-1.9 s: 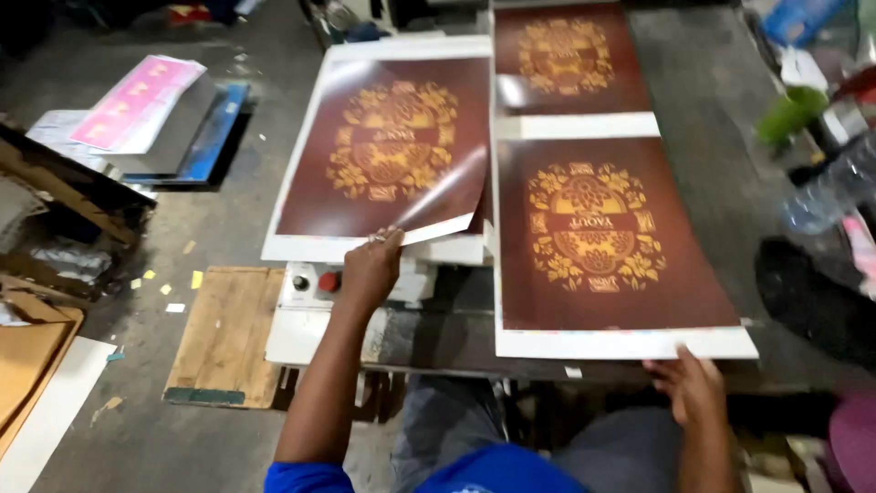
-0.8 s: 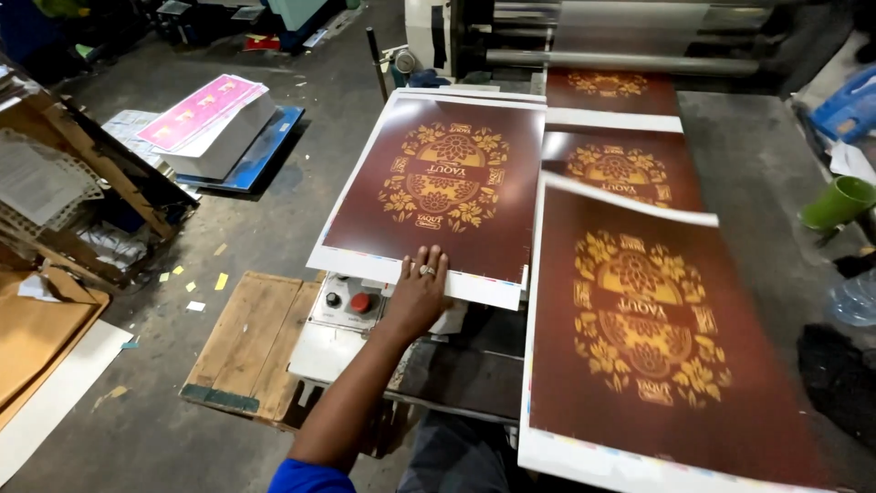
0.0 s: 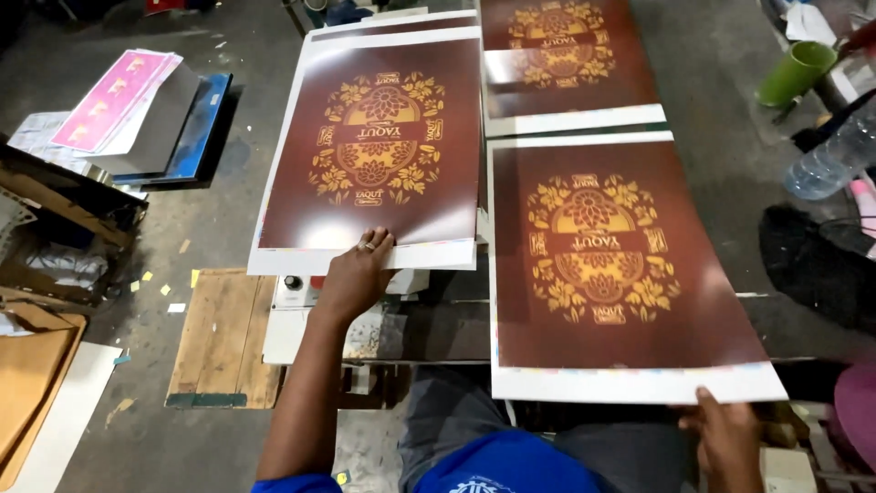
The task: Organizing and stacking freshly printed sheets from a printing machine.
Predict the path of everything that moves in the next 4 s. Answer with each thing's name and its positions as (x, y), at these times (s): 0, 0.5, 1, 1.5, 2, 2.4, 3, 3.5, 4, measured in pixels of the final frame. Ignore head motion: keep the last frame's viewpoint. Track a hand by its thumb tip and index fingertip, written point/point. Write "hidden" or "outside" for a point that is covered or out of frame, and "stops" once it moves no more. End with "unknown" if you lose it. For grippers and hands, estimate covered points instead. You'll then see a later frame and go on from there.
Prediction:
maroon and gold printed sheet: (598, 249) (579, 81) (579, 81) (579, 81) (579, 81) (579, 81) (579, 81) hidden hidden
maroon and gold printed sheet: (379, 141) (380, 143) (502, 204) (621, 254) (620, 282) (601, 225) (574, 85) stops
maroon and gold printed sheet: hidden hidden (349, 164) (378, 148) (391, 166) (389, 165) (440, 200) (551, 233) (618, 278)
maroon and gold printed sheet: hidden hidden hidden hidden hidden hidden (394, 67) (394, 67) (389, 119)
left hand: (391, 272)/(387, 237) (378, 262)/(386, 232) (510, 341)/(513, 302) (420, 282)/(404, 236) (401, 268)/(400, 264) (401, 277)/(401, 269) (523, 349)/(522, 332) (419, 262)/(405, 234) (381, 233)/(381, 227)
right hand: (700, 390)/(703, 376) (670, 351)/(672, 340) (612, 343)/(610, 328) (741, 422)/(746, 398) (737, 448)/(741, 434) (693, 353)/(694, 344) (563, 363)/(555, 342) (690, 378)/(692, 363) (750, 436)/(749, 427)

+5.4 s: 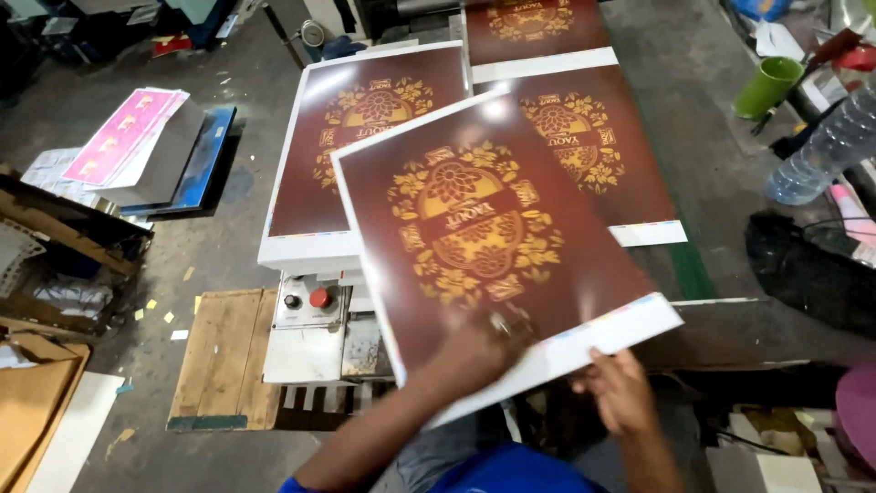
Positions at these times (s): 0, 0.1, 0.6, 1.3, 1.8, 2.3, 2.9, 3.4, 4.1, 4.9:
maroon and gold printed sheet: (472, 226) (498, 229) (615, 274) (592, 220) (604, 144) (604, 144) (604, 144) (604, 144) (604, 144) hidden
maroon and gold printed sheet: (370, 116) (370, 116) (368, 140) (390, 161) (400, 142) (489, 234) (607, 271) (585, 225) (590, 159) (590, 159)
maroon and gold printed sheet: hidden hidden hidden hidden hidden (365, 140) (372, 167) (384, 182) (475, 215) (621, 277)
maroon and gold printed sheet: hidden hidden hidden hidden hidden hidden hidden hidden (363, 114) (386, 133)
left hand: (515, 342)/(516, 318) (462, 290)/(458, 267) (397, 255)/(382, 228) (402, 282)/(394, 277) (439, 297)/(438, 274) (473, 331)/(463, 319) (367, 260)/(365, 254) (397, 284)/(395, 275) (539, 372)/(530, 341) (369, 211)/(369, 211)
right hand: (595, 352)/(589, 342) (635, 356)/(630, 344) (743, 423)/(741, 413) (669, 353)/(666, 345) (598, 353)/(595, 335) (620, 367)/(614, 358) (723, 422)/(719, 414) (672, 353)/(669, 345) (570, 362)/(557, 362) (725, 429)/(725, 422)

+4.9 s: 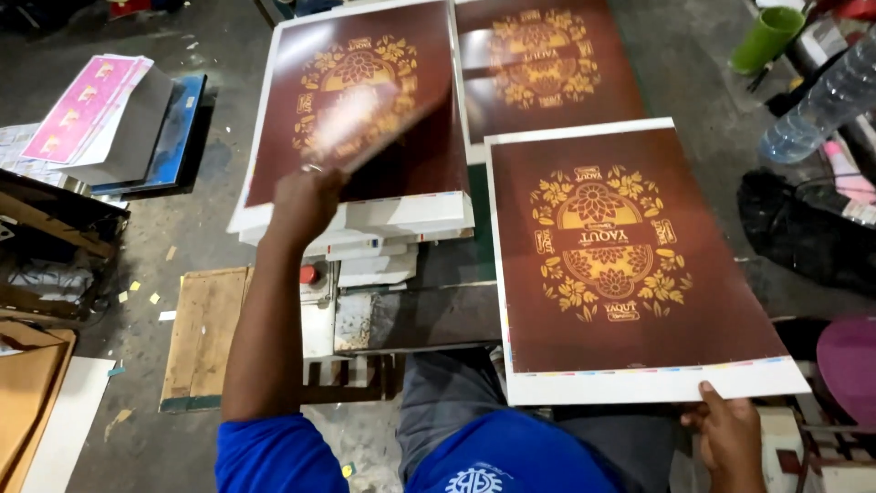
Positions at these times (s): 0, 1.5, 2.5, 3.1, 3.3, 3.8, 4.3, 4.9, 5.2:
maroon and gold printed sheet: (605, 242) (514, 19) (514, 19) (514, 19) (514, 19) hidden hidden hidden hidden
maroon and gold printed sheet: (356, 99) (505, 201) (570, 221) (523, 50) stops
maroon and gold printed sheet: hidden (340, 99) (361, 142) (409, 180) (446, 197) (555, 223) (593, 244) (567, 193) (522, 63)
maroon and gold printed sheet: hidden hidden hidden (329, 85) (329, 85) (329, 85) (343, 95) (375, 141) (391, 190)
left hand: (344, 185)/(344, 185) (433, 254)/(422, 237) (367, 245)/(369, 240) (479, 317)/(477, 301) (530, 351)/(524, 334) (395, 229)/(382, 190) (366, 196)/(364, 192) (402, 253)/(401, 250) (478, 322)/(476, 309)
right hand: (703, 383)/(703, 376) (634, 332)/(631, 322) (679, 354)/(678, 343) (603, 330)/(601, 314) (561, 331)/(553, 316) (684, 356)/(683, 346) (709, 382)/(710, 376) (669, 315)/(666, 312) (622, 338)/(621, 321)

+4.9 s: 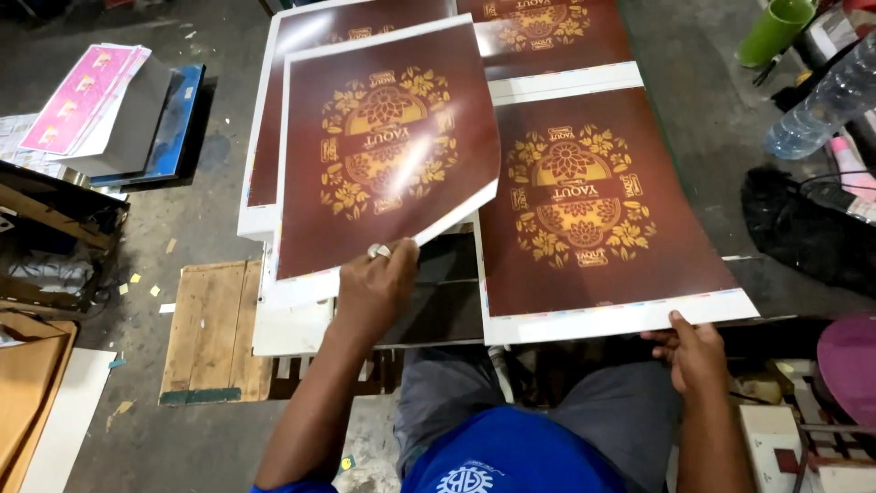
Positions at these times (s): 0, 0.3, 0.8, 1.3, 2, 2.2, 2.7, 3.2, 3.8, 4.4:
maroon and gold printed sheet: (575, 194) (532, 63) (532, 63) (532, 63) (532, 63) (532, 63) (532, 63) hidden hidden hidden
maroon and gold printed sheet: (387, 141) (382, 198) (502, 213) (586, 246) (582, 226) (570, 197) (533, 54) stops
maroon and gold printed sheet: hidden (337, 95) (337, 95) (350, 106) (367, 149) (364, 157) (414, 208) (530, 222) (603, 253) (574, 193)
maroon and gold printed sheet: hidden hidden hidden hidden hidden hidden (336, 90) (336, 90) (347, 111) (382, 156)
left hand: (408, 253)/(406, 250) (484, 322)/(481, 310) (449, 267)/(444, 267) (384, 232)/(372, 201) (389, 259)/(388, 248) (391, 263)/(390, 250) (514, 336)/(514, 316) (419, 231)/(411, 205) (360, 187)/(359, 192) (403, 262)/(402, 249)
right hand: (675, 318)/(671, 314) (627, 340)/(627, 323) (634, 342)/(629, 332) (716, 383)/(712, 376) (689, 357)/(691, 349) (670, 313)/(669, 305) (563, 342)/(554, 324) (670, 346)/(668, 337) (727, 389)/(727, 378) (662, 304)/(661, 295)

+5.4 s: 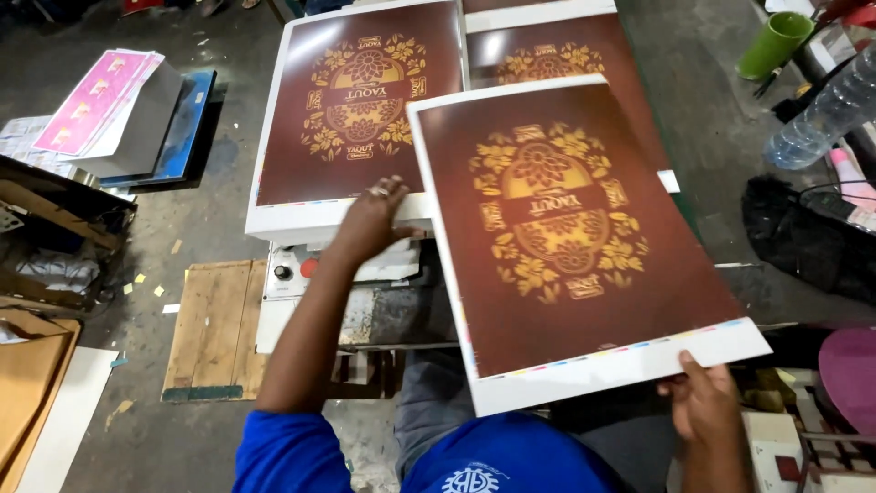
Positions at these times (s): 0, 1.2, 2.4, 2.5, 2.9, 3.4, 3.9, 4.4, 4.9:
maroon and gold printed sheet: (558, 210) (579, 181) (585, 38) (585, 38) (585, 38) (585, 38) hidden hidden hidden
maroon and gold printed sheet: (363, 96) (386, 134) (610, 227) (611, 239) (604, 231) (583, 177) (566, 28) stops
maroon and gold printed sheet: hidden hidden (362, 95) (362, 94) (362, 100) (363, 109) (438, 169) (551, 196) (610, 233)
maroon and gold printed sheet: hidden hidden hidden hidden hidden hidden (380, 78) (380, 78) (369, 104)
left hand: (415, 228)/(403, 193) (406, 249)/(407, 237) (392, 227)/(376, 194) (388, 224)/(375, 196) (361, 188)/(364, 194) (369, 211)/(373, 206) (509, 310)/(515, 289) (409, 246)/(396, 212) (373, 214)/(367, 217)
right hand: (682, 353)/(683, 338) (671, 311)/(667, 307) (718, 377)/(714, 371) (720, 384)/(715, 376) (703, 378)/(702, 368) (669, 302)/(666, 295) (561, 328)/(550, 308) (676, 344)/(672, 335) (717, 379)/(715, 372)

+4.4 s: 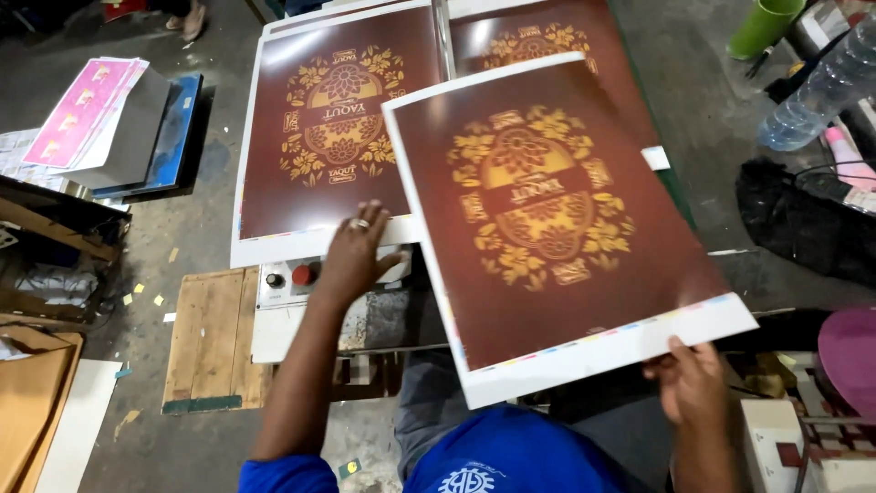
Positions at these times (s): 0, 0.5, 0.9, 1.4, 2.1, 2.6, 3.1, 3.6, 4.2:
maroon and gold printed sheet: (537, 196) (598, 231) (581, 205) (540, 46) (540, 46) (540, 46) (540, 46) hidden hidden
maroon and gold printed sheet: (339, 116) (341, 114) (349, 120) (378, 125) (549, 192) (607, 233) (583, 195) (550, 30) (550, 30)
maroon and gold printed sheet: hidden hidden hidden (261, 151) (261, 151) (340, 133) (356, 157) (393, 173) (548, 208)
left hand: (401, 249)/(387, 216) (364, 219)/(358, 222) (367, 237)/(365, 221) (402, 260)/(403, 239) (407, 252)/(394, 220) (361, 222)/(360, 217) (383, 268)/(383, 248) (458, 306)/(457, 279) (417, 236)/(402, 209)
right hand: (673, 338)/(669, 328) (715, 372)/(714, 365) (680, 334)/(678, 324) (619, 326)/(615, 311) (666, 336)/(663, 326) (715, 376)/(716, 367) (672, 322)/(672, 313) (589, 329)/(586, 309) (667, 348)/(672, 336)

